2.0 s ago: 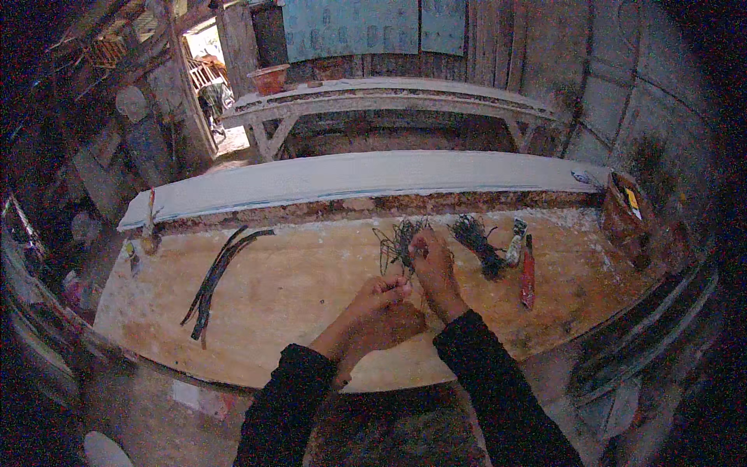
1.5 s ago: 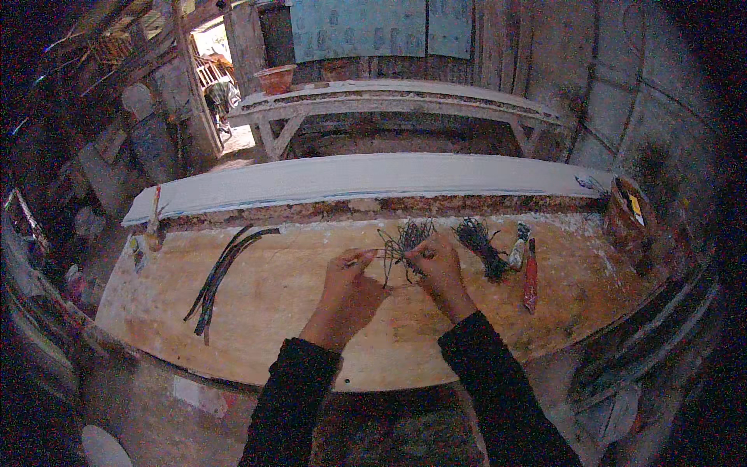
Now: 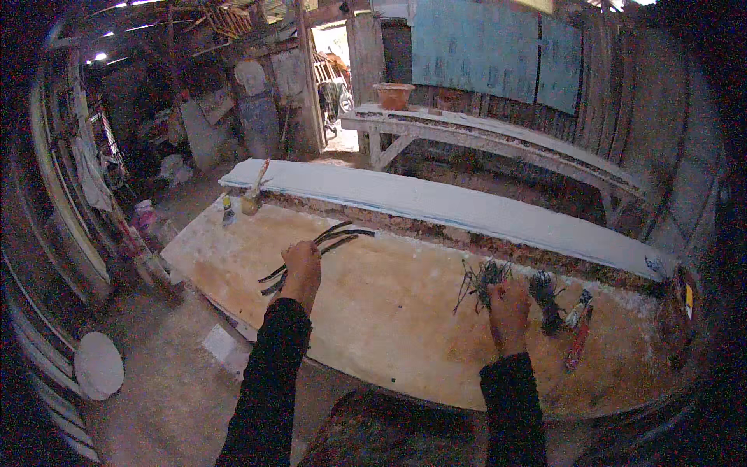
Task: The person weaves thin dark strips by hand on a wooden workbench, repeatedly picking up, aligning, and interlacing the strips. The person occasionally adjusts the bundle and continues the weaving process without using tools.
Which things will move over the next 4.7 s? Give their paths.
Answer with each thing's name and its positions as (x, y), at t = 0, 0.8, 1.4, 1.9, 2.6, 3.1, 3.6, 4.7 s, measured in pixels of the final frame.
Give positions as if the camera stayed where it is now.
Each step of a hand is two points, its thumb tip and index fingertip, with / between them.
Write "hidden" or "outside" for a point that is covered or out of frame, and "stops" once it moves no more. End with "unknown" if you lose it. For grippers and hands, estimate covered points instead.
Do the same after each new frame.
wide black plastic strip: (303, 255) (462, 291) (458, 284) (468, 285) stops
left hand: (318, 255)/(314, 252) (458, 285)/(456, 287) (452, 282)/(452, 282) (463, 288)/(461, 287) (456, 281)/(452, 285) (458, 290)/(459, 286) (455, 290)/(458, 285) (453, 283)/(454, 286)
right hand: (492, 287)/(502, 290) (457, 295)/(459, 290) (457, 294)/(457, 290) (458, 296)/(466, 289) (456, 297)/(463, 289) (461, 294)/(462, 296) stops

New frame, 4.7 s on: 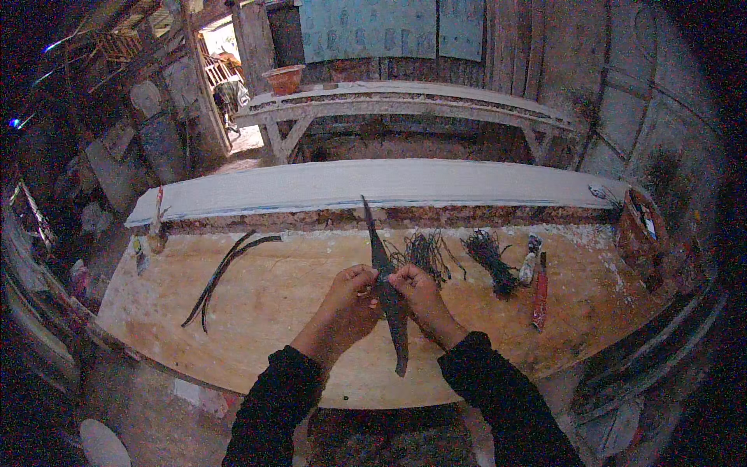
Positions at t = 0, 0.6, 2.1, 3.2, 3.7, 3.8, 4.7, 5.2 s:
wide black plastic strip: (386, 287) (381, 295) (387, 316) (390, 304) (393, 292) (389, 295) (395, 290) (391, 285)
right hand: (390, 277)/(393, 281) (375, 305)/(374, 302) (382, 299)/(378, 302) (397, 274)/(400, 284) (391, 276)/(392, 286) stops

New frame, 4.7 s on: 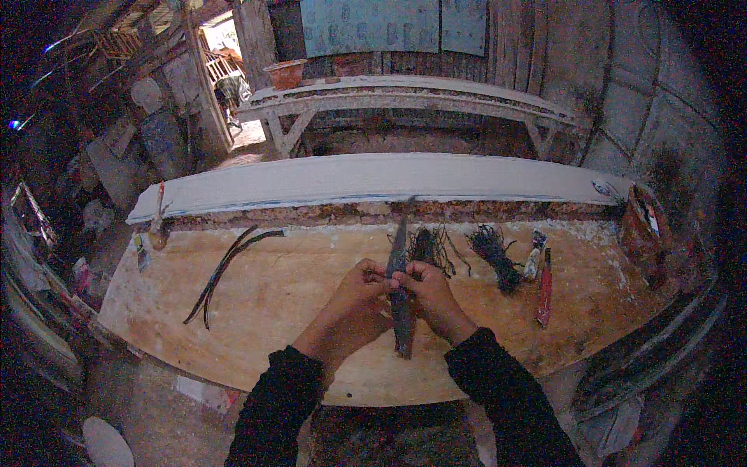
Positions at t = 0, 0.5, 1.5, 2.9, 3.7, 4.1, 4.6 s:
wide black plastic strip: (399, 286) (395, 281) (386, 261) (368, 265) (391, 284) stops
left hand: (393, 274)/(389, 274) (390, 273)/(388, 274) (386, 263)/(383, 265) (368, 257)/(370, 255) (391, 275)/(388, 279) (396, 273)/(393, 275) (396, 278)/(397, 273)
right hand: (396, 274)/(400, 280) (395, 272)/(398, 279) (390, 281)/(392, 289) (376, 314)/(376, 313) (398, 272)/(401, 279) (396, 275)/(399, 284) (396, 278)/(401, 283)

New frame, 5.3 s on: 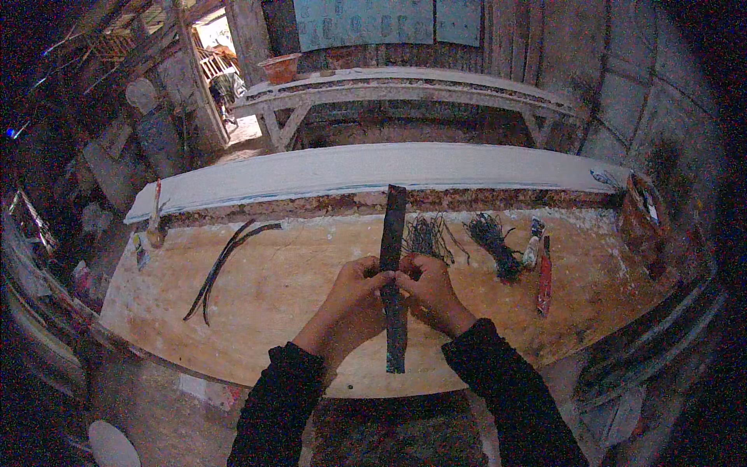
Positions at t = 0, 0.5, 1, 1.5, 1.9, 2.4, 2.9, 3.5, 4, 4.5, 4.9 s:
wide black plastic strip: (392, 280) (390, 282) (392, 282) (295, 279) (167, 312) (376, 275) (378, 282) (388, 283) stops
thin black plastic strip: hidden hidden hidden (395, 296) (413, 301) (402, 314) stops
left hand: (391, 273)/(396, 266) (394, 273)/(400, 266) (390, 267)/(399, 265) (267, 269)/(268, 258) (141, 282)/(149, 274) (370, 258)/(374, 260) (378, 269)/(378, 269) (386, 274)/(386, 274) (386, 278)/(388, 276) (391, 278)/(394, 277) (371, 263)/(374, 262)
right hand: (393, 275)/(398, 276) (393, 278)/(402, 278) (395, 275)/(400, 277) (388, 290)/(393, 288) (385, 289)/(392, 286) (386, 265)/(386, 273) (381, 276)/(382, 279) (388, 276)/(390, 277) (388, 280)/(392, 282) (392, 283)/(395, 284) (394, 285)/(397, 284)

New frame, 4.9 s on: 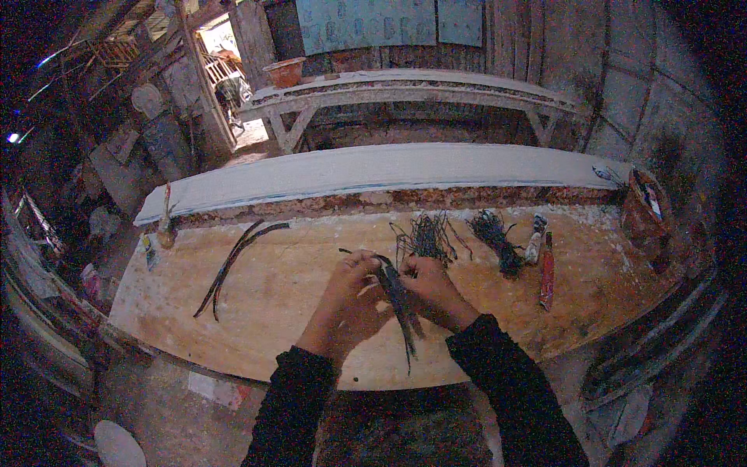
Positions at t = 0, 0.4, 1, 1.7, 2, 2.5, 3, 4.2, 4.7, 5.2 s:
wide black plastic strip: (391, 280) (291, 248) (296, 250) (376, 274) (380, 274) (385, 278) (388, 279) (279, 246) (325, 253) (340, 270)
thin black plastic strip: hidden (378, 271) (415, 279) (388, 296) stops
narrow black plastic strip: hidden hidden hidden hidden hidden hidden hidden (404, 253) (431, 250) (387, 266)
left hand: (373, 259)/(376, 259) (265, 240)/(269, 234) (294, 256)/(285, 245) (375, 265)/(376, 260) (379, 267)/(378, 262) (382, 270)/(381, 272) (388, 271)/(386, 272) (258, 237)/(263, 240) (330, 252)/(328, 244) (354, 261)/(351, 229)
right hand: (396, 281)/(399, 280) (399, 279)/(408, 282) (405, 267)/(402, 266) (385, 273)/(381, 275) (384, 276)/(384, 278) (385, 278)/(390, 279) (389, 278)/(393, 280) (436, 239)/(434, 243) (434, 235)/(437, 236) (390, 269)/(393, 264)

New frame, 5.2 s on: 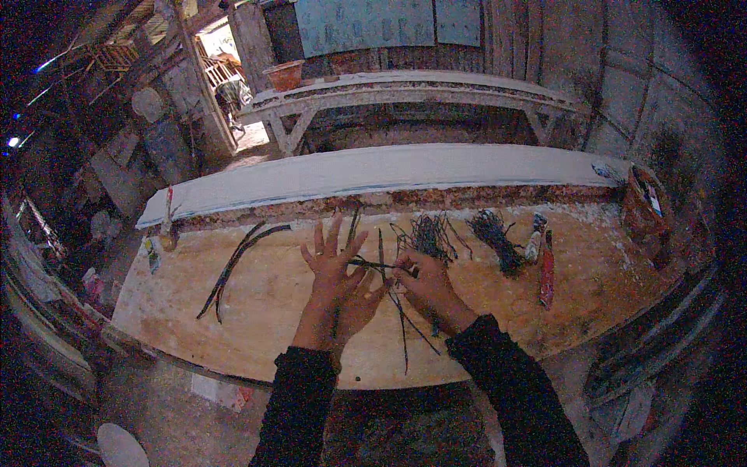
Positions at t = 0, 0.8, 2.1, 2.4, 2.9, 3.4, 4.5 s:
narrow black plastic strip: (391, 267) (398, 262) (394, 259) (372, 234) (320, 223) (357, 262) (378, 234)
left hand: (358, 263)/(355, 231) (354, 259)/(350, 259) (348, 253)/(347, 255) (305, 235)/(310, 239) (264, 235)/(276, 238) (300, 236)/(310, 245) (316, 242)/(315, 244)
right hand: (394, 270)/(397, 266) (402, 262)/(406, 260) (403, 258)/(403, 262) (432, 231)/(429, 237) (482, 218)/(473, 229) (399, 266)/(396, 242) (453, 222)/(444, 229)

